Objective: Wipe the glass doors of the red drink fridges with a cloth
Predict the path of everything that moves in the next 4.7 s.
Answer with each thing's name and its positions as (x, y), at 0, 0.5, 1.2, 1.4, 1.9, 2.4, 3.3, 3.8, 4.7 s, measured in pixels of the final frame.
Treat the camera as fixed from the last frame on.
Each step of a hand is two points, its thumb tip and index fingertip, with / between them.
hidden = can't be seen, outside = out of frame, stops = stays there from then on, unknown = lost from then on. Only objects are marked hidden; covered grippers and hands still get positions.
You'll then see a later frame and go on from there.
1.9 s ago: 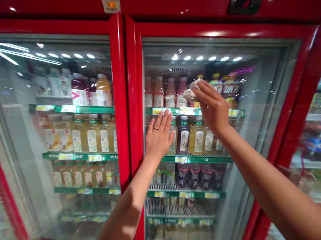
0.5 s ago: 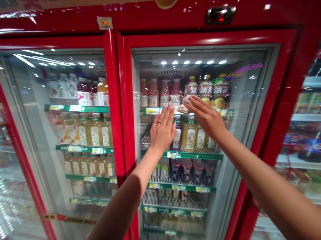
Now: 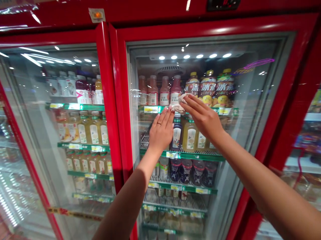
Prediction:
crumpled white cloth: (180, 103) (180, 101) (192, 100) (188, 92) (193, 88) (194, 95) (207, 105) (209, 104) (209, 103)
left hand: (170, 125)/(173, 110) (170, 125)/(173, 110) (169, 125)/(174, 110) (169, 125)/(174, 110) (169, 125)/(173, 110) (171, 125)/(177, 110) (188, 129)/(195, 115) stops
right hand: (191, 111)/(178, 100) (191, 109)/(177, 101) (203, 107)/(188, 100) (197, 101)/(185, 89) (202, 99)/(191, 87) (204, 103)/(192, 92) (218, 111)/(207, 102) (220, 112)/(210, 102) (218, 111)/(218, 98)

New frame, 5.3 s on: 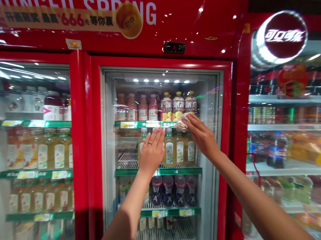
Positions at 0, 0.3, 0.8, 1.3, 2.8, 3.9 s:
crumpled white cloth: (183, 122) (193, 112) (197, 114) (206, 113) (207, 119) (205, 122)
left hand: (162, 144)/(165, 130) (161, 144)/(165, 130) (181, 147)/(191, 131) (190, 144)/(197, 129) stops
right hand: (193, 128)/(183, 119) (202, 120)/(196, 108) (206, 122)/(197, 111) (212, 121)/(208, 109) (208, 121)/(203, 116) (208, 130)/(204, 117)

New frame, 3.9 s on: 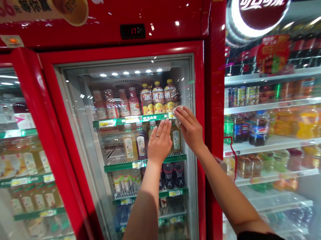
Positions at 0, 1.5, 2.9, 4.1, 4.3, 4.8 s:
crumpled white cloth: (177, 113) (184, 114) (191, 124) (174, 124) (175, 127) (165, 130)
left hand: (167, 137)/(170, 123) (167, 137)/(171, 123) (167, 137)/(170, 123) (142, 141)/(146, 128) (144, 141)/(146, 128) (145, 142)/(145, 130)
right hand: (182, 120)/(173, 109) (188, 121)/(182, 111) (192, 131)/(190, 120) (180, 131)/(175, 120) (181, 135)/(174, 125) (172, 137)/(162, 126)

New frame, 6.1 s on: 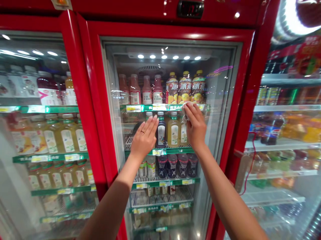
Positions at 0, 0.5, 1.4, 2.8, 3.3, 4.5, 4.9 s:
crumpled white cloth: (186, 110) (177, 111) (169, 113) (132, 120) (113, 120) (116, 114) (112, 118)
left hand: (152, 134)/(159, 121) (152, 134)/(158, 121) (135, 137)/(141, 121) (111, 137)/(105, 123) (108, 137)/(104, 123) (110, 139)/(100, 125) (111, 139)/(100, 125)
right hand: (189, 118)/(185, 104) (183, 121)/(178, 108) (177, 121)/(169, 109) (141, 128)/(126, 118) (123, 125)/(108, 113) (126, 120)/(106, 107) (122, 126)/(103, 116)

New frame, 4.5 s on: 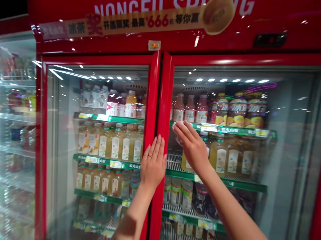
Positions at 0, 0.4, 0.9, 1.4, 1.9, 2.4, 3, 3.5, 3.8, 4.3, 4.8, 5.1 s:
crumpled white cloth: (177, 130) (171, 134) (172, 134) (188, 136) (198, 137) (209, 139) (225, 136) (238, 137) (232, 144) (241, 142) (248, 144) (267, 146)
left hand: (164, 153)/(163, 139) (164, 154)/(163, 140) (163, 154)/(163, 140) (164, 154)/(164, 140) (165, 154)/(163, 140) (188, 164)/(192, 148) (185, 163)/(191, 149) (187, 163)/(190, 148) (212, 172)/(221, 157) (220, 169)/(228, 154) (222, 169)/(232, 156) (219, 169)/(231, 156)
right hand: (182, 136)/(172, 123) (177, 143)/(168, 131) (180, 144)/(169, 131) (197, 145)/(188, 131) (211, 149)/(195, 133) (214, 151)/(211, 135) (224, 148)/(231, 131) (236, 150)/(247, 134) (232, 158)/(241, 145) (240, 155)/(255, 141) (248, 156)/(263, 142) (261, 155)/(284, 140)

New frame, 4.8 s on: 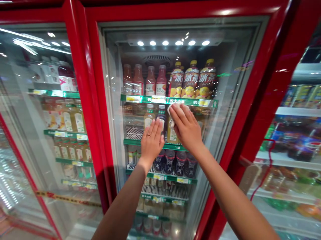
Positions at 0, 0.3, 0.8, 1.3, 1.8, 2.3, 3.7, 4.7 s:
crumpled white cloth: (172, 111) (187, 112) (193, 111) (203, 108) (202, 112) (206, 112) (226, 119) (231, 140)
left hand: (161, 135)/(162, 122) (159, 135)/(161, 122) (159, 135)/(161, 123) (160, 137)/(161, 123) (161, 136)/(161, 123) (161, 136)/(162, 123) (194, 142)/(203, 128) (232, 136)/(231, 128)
right hand: (177, 123)/(174, 107) (188, 121)/(192, 104) (194, 120)/(200, 102) (203, 118)/(207, 100) (205, 120)/(205, 103) (208, 121)/(210, 102) (226, 125)/(230, 110) (236, 143)/(233, 133)

